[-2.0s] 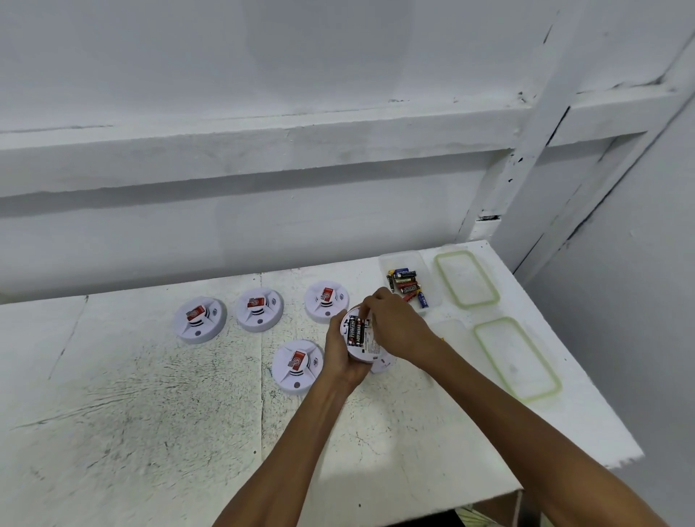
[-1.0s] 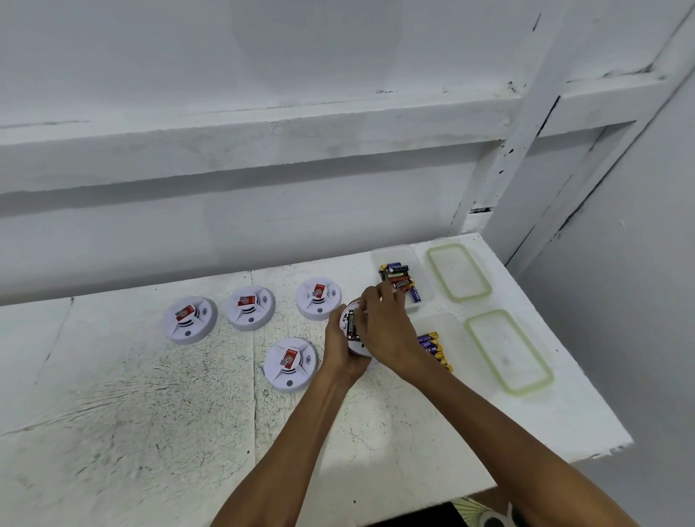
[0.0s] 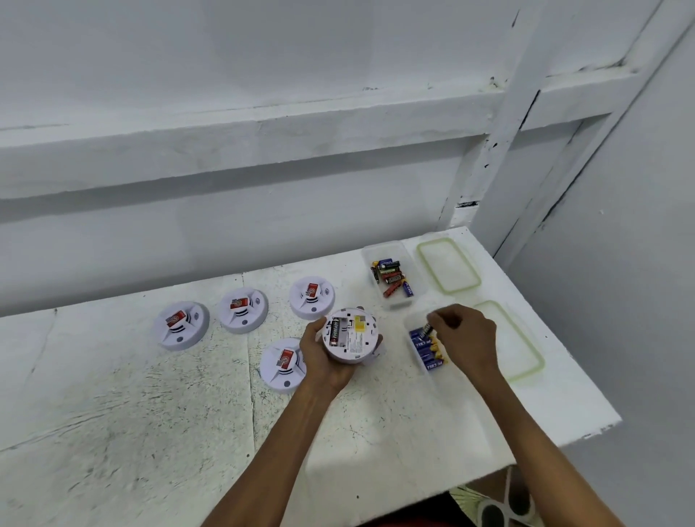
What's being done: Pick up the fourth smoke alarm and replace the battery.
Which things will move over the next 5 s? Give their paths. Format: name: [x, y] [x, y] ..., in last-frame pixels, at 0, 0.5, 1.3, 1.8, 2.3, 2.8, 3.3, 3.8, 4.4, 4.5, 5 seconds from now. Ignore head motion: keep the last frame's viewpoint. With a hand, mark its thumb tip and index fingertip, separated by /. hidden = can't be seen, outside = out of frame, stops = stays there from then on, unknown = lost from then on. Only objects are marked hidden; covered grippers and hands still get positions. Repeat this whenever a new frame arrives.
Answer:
white round smoke alarm: [351, 334] [371, 335] [370, 335] [367, 336] [358, 338] [358, 329] [354, 331] [355, 332] [364, 328] [360, 327] [346, 308]
black AA battery: [427, 330] hidden hidden hidden hidden hidden hidden hidden hidden hidden [446, 376]
black AA battery: [335, 331] [356, 331] [362, 330] [361, 330] hidden hidden hidden [434, 323] [442, 353] [443, 358] [448, 381]
left hand: [333, 318]/[360, 310] [353, 318]/[382, 313] [360, 317]/[381, 311] [358, 319]/[377, 315] [360, 319]/[374, 317] [349, 320]/[372, 318] [342, 323]/[362, 316] [337, 311]/[361, 315] [347, 309]/[370, 313] [342, 309]/[366, 313] [327, 298]/[350, 295]
right hand: [430, 314]/[429, 319] [448, 355]/[458, 372] [372, 327]/[376, 316] [357, 338]/[361, 317] [363, 342]/[365, 333] [355, 349]/[349, 344] [350, 328]/[351, 322] [432, 318]/[426, 321] [453, 360]/[458, 361] [448, 348]/[454, 347] [409, 279]/[403, 277]

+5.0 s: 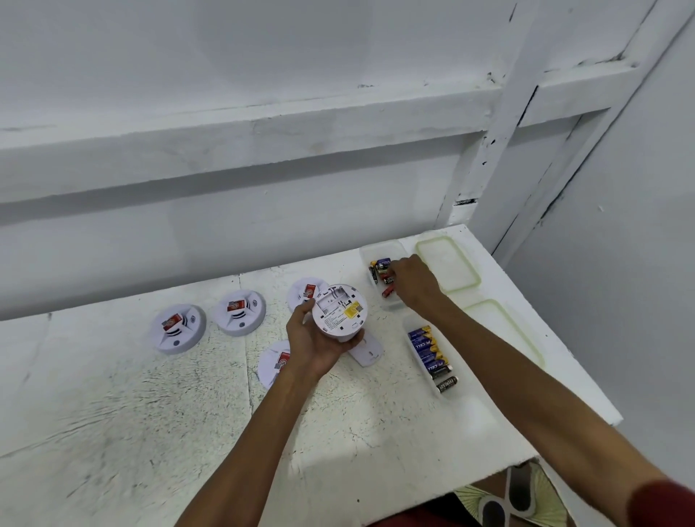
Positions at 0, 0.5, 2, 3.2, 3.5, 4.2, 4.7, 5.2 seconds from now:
white round smoke alarm: [340, 311] [329, 312] [337, 309] [320, 307] [322, 306] [341, 307] stops
dark AA battery: hidden hidden [336, 301] [315, 300] [317, 300] [336, 300] [339, 299] [342, 299]
dark AA battery: hidden hidden hidden hidden [381, 259] [366, 273] [351, 284] [337, 295]
left hand: [321, 302]/[344, 298] [310, 300]/[333, 297] [319, 302]/[340, 293] [306, 292]/[326, 294] [296, 292]/[326, 292] [320, 297]/[341, 293] [323, 301]/[341, 293] [320, 304]/[338, 296]
right hand: [404, 280]/[398, 277] [396, 282]/[396, 277] [339, 301]/[348, 298] [395, 281]/[388, 264] [385, 263]/[378, 252] [349, 275]/[361, 273] [329, 303]/[323, 295] [322, 304]/[339, 284]

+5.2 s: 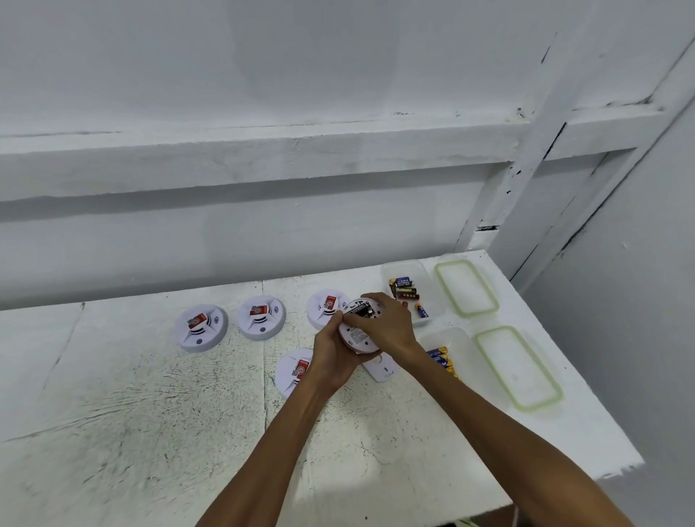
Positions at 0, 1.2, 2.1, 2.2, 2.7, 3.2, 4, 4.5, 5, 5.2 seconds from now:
white round smoke alarm: [362, 325] [346, 318] [326, 312] [327, 313] [323, 310] [339, 315] stops
white mounting plate: [380, 366] [380, 366] [366, 353] [366, 352] [372, 307] [341, 311] stops
dark AA battery: [364, 312] [339, 312] [319, 306] [320, 306] [316, 305] hidden hidden hidden hidden hidden
dark AA battery: [359, 308] [334, 308] [313, 303] [314, 303] [310, 302] hidden hidden hidden hidden hidden
left hand: [343, 315]/[360, 309] [335, 310]/[342, 311] [307, 300]/[331, 297] [307, 300]/[331, 297] [304, 299]/[327, 296] [318, 300]/[345, 297] [318, 303]/[344, 300] [324, 303]/[344, 300] [333, 304]/[337, 299] [330, 304]/[332, 298]
right hand: [345, 315]/[362, 297] [358, 315]/[355, 319] [356, 368]/[382, 348] [361, 365]/[381, 348] [363, 320]/[383, 298] [336, 323]/[346, 288] [336, 325]/[347, 291] [338, 327]/[347, 295] [364, 294]/[358, 308] [356, 303]/[353, 309]

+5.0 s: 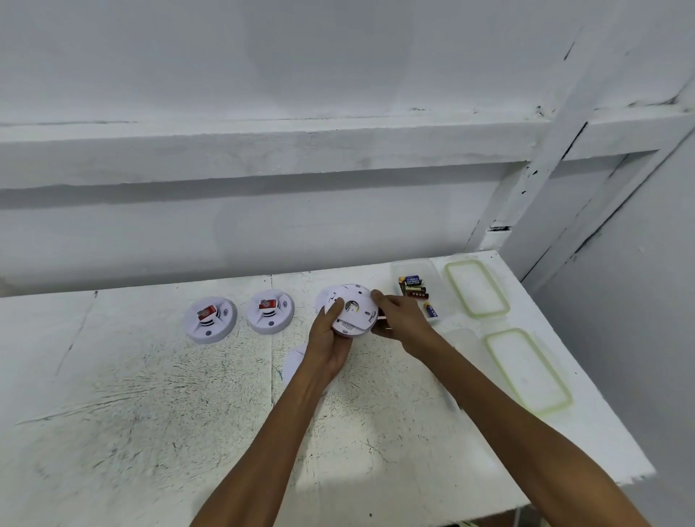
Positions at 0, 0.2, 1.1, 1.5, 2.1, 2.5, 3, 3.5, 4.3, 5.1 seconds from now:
white round smoke alarm: [351, 310] [349, 310] [353, 312] [353, 315] [349, 312] [351, 305] [352, 297] [353, 294] [350, 294] [346, 291]
left hand: [343, 300]/[347, 295] [340, 300]/[341, 294] [340, 305]/[336, 294] [340, 309]/[336, 299] [340, 310]/[339, 297] [331, 293]/[339, 291] [336, 301]/[332, 287] [346, 314]/[340, 295] [335, 300]/[335, 294] [329, 292]/[325, 279]
right hand: [374, 291]/[367, 305] [366, 300]/[362, 306] [371, 305]/[365, 306] [368, 308]/[366, 311] [368, 305]/[362, 310] [351, 323]/[354, 291] [374, 292]/[362, 295] [366, 295]/[364, 284] [355, 312]/[361, 279] [344, 310]/[355, 268]

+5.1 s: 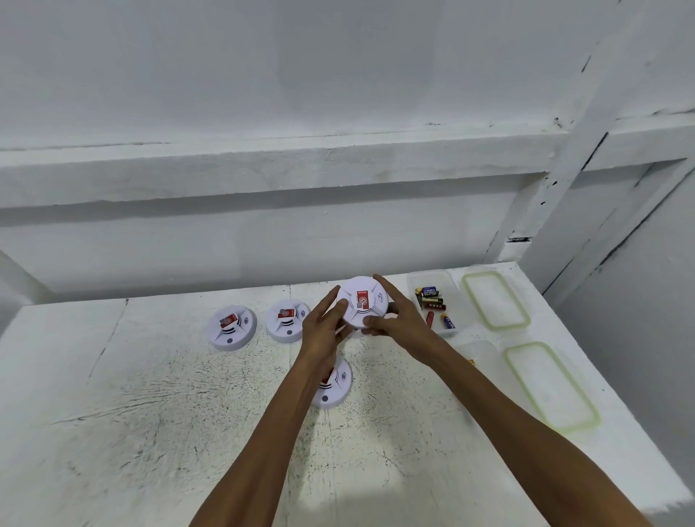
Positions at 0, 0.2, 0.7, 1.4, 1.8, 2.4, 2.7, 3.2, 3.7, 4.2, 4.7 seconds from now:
right hand: [361, 320]/[372, 279] [363, 320]/[369, 281] [366, 309]/[367, 284] [363, 331]/[368, 286] [366, 331]/[371, 285] [366, 326]/[367, 288] [378, 297]/[372, 281] stops

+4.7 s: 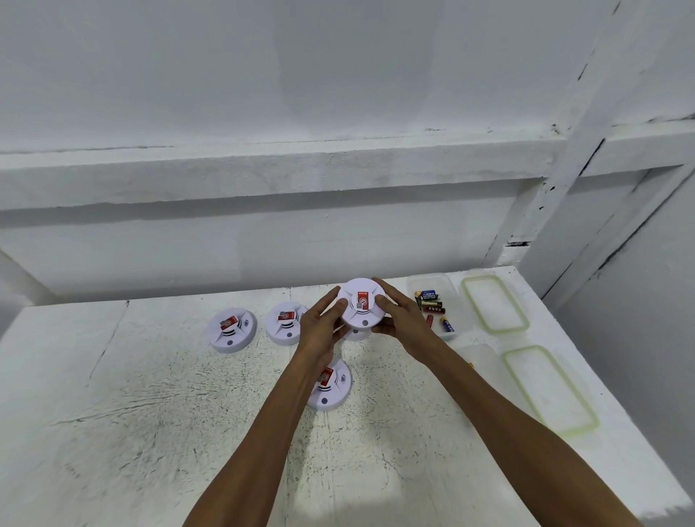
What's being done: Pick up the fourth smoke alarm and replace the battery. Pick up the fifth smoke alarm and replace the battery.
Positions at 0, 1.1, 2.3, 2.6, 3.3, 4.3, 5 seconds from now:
white round smoke alarm: [362, 303] [361, 304] [307, 320] [254, 367] [253, 383] stops
white round smoke alarm: [329, 384] [329, 384] [329, 384] [329, 384] [329, 384] [334, 375] [351, 351]
left hand: [345, 302]/[340, 292] [344, 303]/[340, 292] [290, 321]/[291, 310] [233, 364]/[236, 353] [227, 394]/[230, 377] [332, 400]/[321, 356] [324, 335]/[360, 347]
right hand: [376, 296]/[371, 282] [375, 298]/[370, 283] [295, 341]/[305, 316] [242, 395]/[268, 354] [248, 412]/[274, 368] [332, 400]/[345, 339] [367, 329]/[363, 345]

